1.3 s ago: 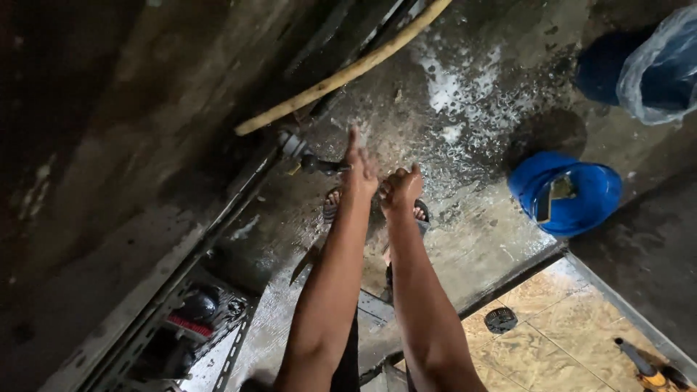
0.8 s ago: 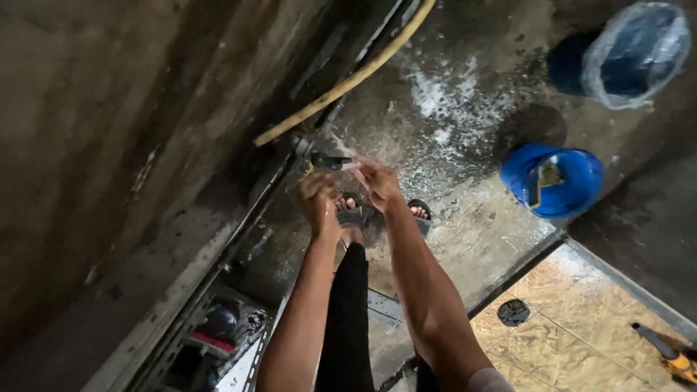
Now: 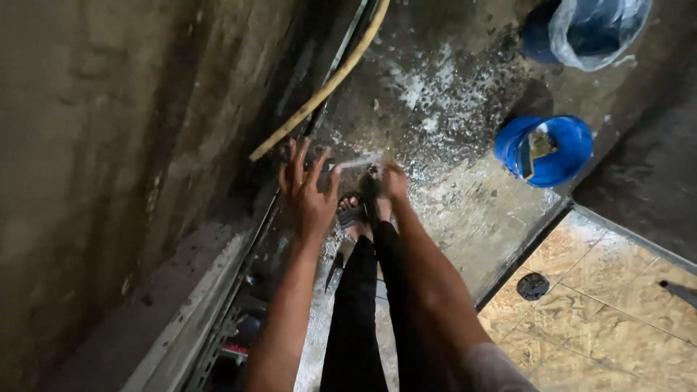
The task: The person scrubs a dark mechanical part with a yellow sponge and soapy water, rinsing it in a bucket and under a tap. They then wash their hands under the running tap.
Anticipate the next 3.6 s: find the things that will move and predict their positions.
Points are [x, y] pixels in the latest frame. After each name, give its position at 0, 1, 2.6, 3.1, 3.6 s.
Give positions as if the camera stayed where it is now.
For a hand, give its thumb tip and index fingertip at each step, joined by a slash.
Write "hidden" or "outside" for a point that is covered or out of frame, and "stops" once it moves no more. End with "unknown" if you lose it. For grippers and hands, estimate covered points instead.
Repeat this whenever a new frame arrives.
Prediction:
dark water tap: [309, 157] [309, 157] [309, 157] [307, 157] [344, 171]
left hand: [338, 163]/[329, 149] [335, 159]/[334, 157] [321, 150]/[326, 171] [311, 175]/[296, 171] [333, 143]/[319, 144]
right hand: [386, 168]/[382, 164] [359, 148]/[354, 171] [369, 170]/[350, 172] [381, 187]/[391, 179] [480, 249]/[467, 244]

